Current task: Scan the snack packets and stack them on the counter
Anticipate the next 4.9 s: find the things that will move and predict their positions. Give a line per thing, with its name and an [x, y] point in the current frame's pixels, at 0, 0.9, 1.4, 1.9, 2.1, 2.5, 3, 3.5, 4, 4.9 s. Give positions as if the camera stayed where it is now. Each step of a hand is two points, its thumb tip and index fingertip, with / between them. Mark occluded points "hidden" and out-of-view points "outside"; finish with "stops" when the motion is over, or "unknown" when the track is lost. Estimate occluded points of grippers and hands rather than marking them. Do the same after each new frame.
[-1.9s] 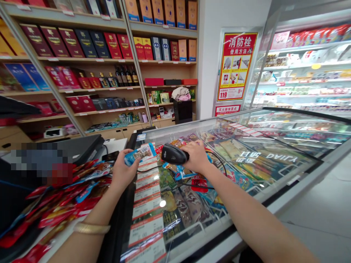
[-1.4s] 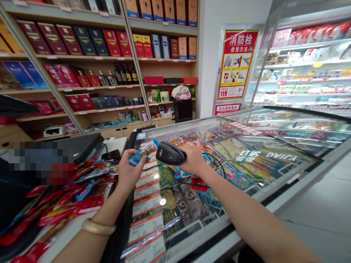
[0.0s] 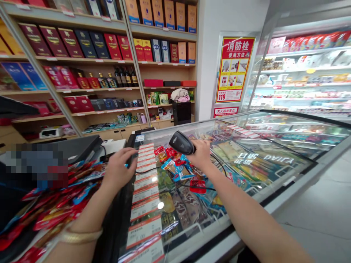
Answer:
black barcode scanner: [182, 143] [183, 145] [177, 150] [170, 160] [170, 160] [176, 152] [184, 144] [188, 140] [187, 141] [170, 162]
blue snack packet: [169, 167] [166, 171] [147, 157] [144, 154] [144, 155] [115, 148] [88, 167] stops
blue snack packet: [183, 173] [183, 173] [183, 173] [183, 173] [183, 173] [183, 173] [183, 173] [183, 173] [185, 171] [148, 158]
left hand: [134, 159]/[137, 154] [164, 173]/[166, 174] [150, 159]/[149, 155] [144, 158]/[145, 152] [144, 158]/[145, 152] [113, 155]/[117, 145] [99, 160]/[85, 170] [173, 187]/[180, 176] [181, 192]/[187, 176] [154, 165]/[146, 149]
right hand: [183, 152]/[185, 146] [186, 153]/[187, 147] [179, 158]/[180, 150] [175, 167]/[174, 160] [175, 167]/[174, 160] [179, 160]/[179, 153] [186, 152]/[187, 146] [189, 149]/[191, 143] [190, 149]/[191, 143] [177, 167]/[174, 159]

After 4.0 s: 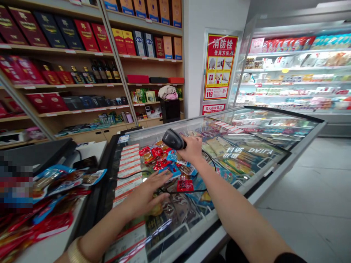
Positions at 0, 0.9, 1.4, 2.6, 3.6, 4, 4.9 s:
black barcode scanner: [173, 140] [155, 163] [158, 159] [186, 137] [179, 137] [158, 160] [167, 149]
blue snack packet: [170, 172] [129, 161] [124, 159] [56, 173] stops
red snack packet: hidden hidden hidden [147, 157] [127, 155] [123, 157] [100, 154]
left hand: [167, 195]/[174, 177] [137, 168]/[127, 151] [125, 165]/[123, 150] [127, 166]/[130, 154] [137, 158]/[129, 151] [126, 153]/[112, 152] [109, 152]/[101, 149]
right hand: [176, 148]/[178, 142] [163, 168]/[159, 160] [164, 165]/[161, 158] [187, 144]/[189, 141] [182, 145]/[183, 141] [164, 165]/[161, 157] [171, 156]/[169, 149]

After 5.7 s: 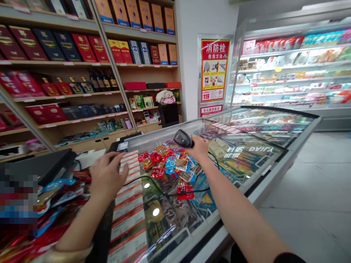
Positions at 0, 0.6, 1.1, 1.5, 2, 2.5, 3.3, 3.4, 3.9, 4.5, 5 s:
black barcode scanner: [183, 140] [181, 139] [172, 147] [164, 154] [166, 151] [176, 143] [176, 142] [176, 142] [172, 145] [162, 159] [163, 158]
blue snack packet: [178, 164] [177, 164] [157, 159] [137, 154] [131, 157] [88, 171] [92, 184] [92, 184] [92, 184] hidden hidden
red snack packet: hidden hidden [174, 170] [174, 170] [174, 170] [174, 170] [173, 171] [170, 172] [141, 155] [125, 160] [126, 159]
left hand: [125, 164]/[124, 155] [166, 168]/[174, 162] unknown
right hand: [185, 147]/[187, 144] [182, 147]/[185, 143] [176, 155]/[175, 148] [168, 161]/[166, 152] [168, 160]/[169, 152] [179, 151]/[180, 146] [177, 150]/[180, 145] [178, 150]/[180, 144] [176, 154]/[175, 146] [167, 166]/[165, 159] [168, 164]/[166, 157]

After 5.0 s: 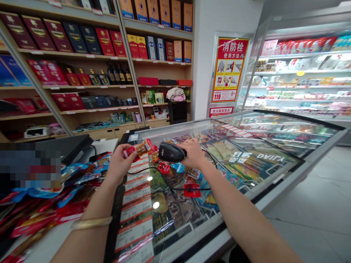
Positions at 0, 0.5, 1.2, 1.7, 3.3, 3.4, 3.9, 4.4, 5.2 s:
black barcode scanner: [172, 152] [183, 142] [184, 140] [184, 139] [186, 141] [187, 139] [191, 137] [190, 138] [173, 147]
red snack packet: [139, 149] [123, 154] [102, 160] [102, 160] hidden hidden hidden hidden hidden
red snack packet: [164, 167] [164, 167] [166, 166] [153, 151] hidden hidden [99, 160] stops
blue snack packet: [178, 167] [178, 167] [178, 167] [178, 167] [178, 167] [178, 167] [178, 167] [178, 160] [151, 141]
left hand: [137, 152]/[132, 148] [109, 162]/[107, 164] [166, 169]/[165, 160] [146, 153]/[149, 159] unknown
right hand: [176, 159]/[175, 151] [185, 149]/[187, 144] [187, 148]/[189, 144] [186, 147]/[188, 143] [188, 148]/[189, 144] [189, 147]/[191, 143] [192, 144]/[195, 142] [191, 146]/[194, 143] [176, 156]/[175, 146]

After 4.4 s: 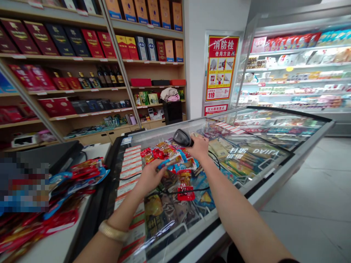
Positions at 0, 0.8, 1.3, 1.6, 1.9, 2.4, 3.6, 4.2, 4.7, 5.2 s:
black barcode scanner: [183, 138] [165, 149] [170, 145] [175, 141] [179, 139] [187, 135] [166, 148] [170, 142] [188, 133] [196, 133]
blue snack packet: [169, 161] [141, 145] [126, 148] [76, 164] hidden hidden hidden hidden hidden hidden
red snack packet: [186, 190] [186, 190] [186, 190] [186, 190] [186, 190] [186, 190] [131, 157] [136, 154] hidden hidden
left hand: [166, 168]/[168, 166] [140, 160]/[138, 151] [122, 153]/[119, 150] [83, 170]/[77, 169] [88, 166]/[80, 163] [183, 175]/[171, 175] [140, 159]/[134, 158] [133, 153]/[130, 153] [85, 171]/[67, 170] [174, 170]/[176, 157]
right hand: [185, 146]/[187, 143] [168, 158]/[167, 148] [172, 153]/[172, 145] [178, 149]/[178, 143] [182, 147]/[183, 143] [189, 142]/[191, 140] [166, 160]/[168, 154] [170, 153]/[172, 148] [189, 141]/[192, 141] [196, 140]/[199, 139]

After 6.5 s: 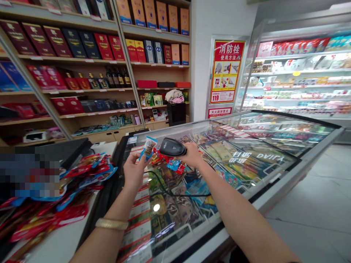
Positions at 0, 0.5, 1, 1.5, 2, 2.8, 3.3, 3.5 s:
black barcode scanner: [173, 148] [173, 147] [187, 137] [195, 137] [194, 137] [171, 150] stops
blue snack packet: [148, 149] [147, 149] [77, 161] stops
blue snack packet: [174, 164] [174, 164] [174, 164] [174, 164] [180, 156] [145, 151] [146, 151] [141, 151]
left hand: [148, 154]/[140, 159] [147, 155]/[140, 159] [98, 163]/[94, 159] [163, 164]/[164, 154] [177, 169]/[177, 158] [145, 158]/[138, 157] [145, 159]/[139, 157] [143, 157]/[137, 156]
right hand: [174, 156]/[175, 150] [174, 156]/[175, 151] [186, 145]/[188, 143] [195, 143]/[198, 141] [193, 144]/[198, 142] [174, 158]/[175, 153] stops

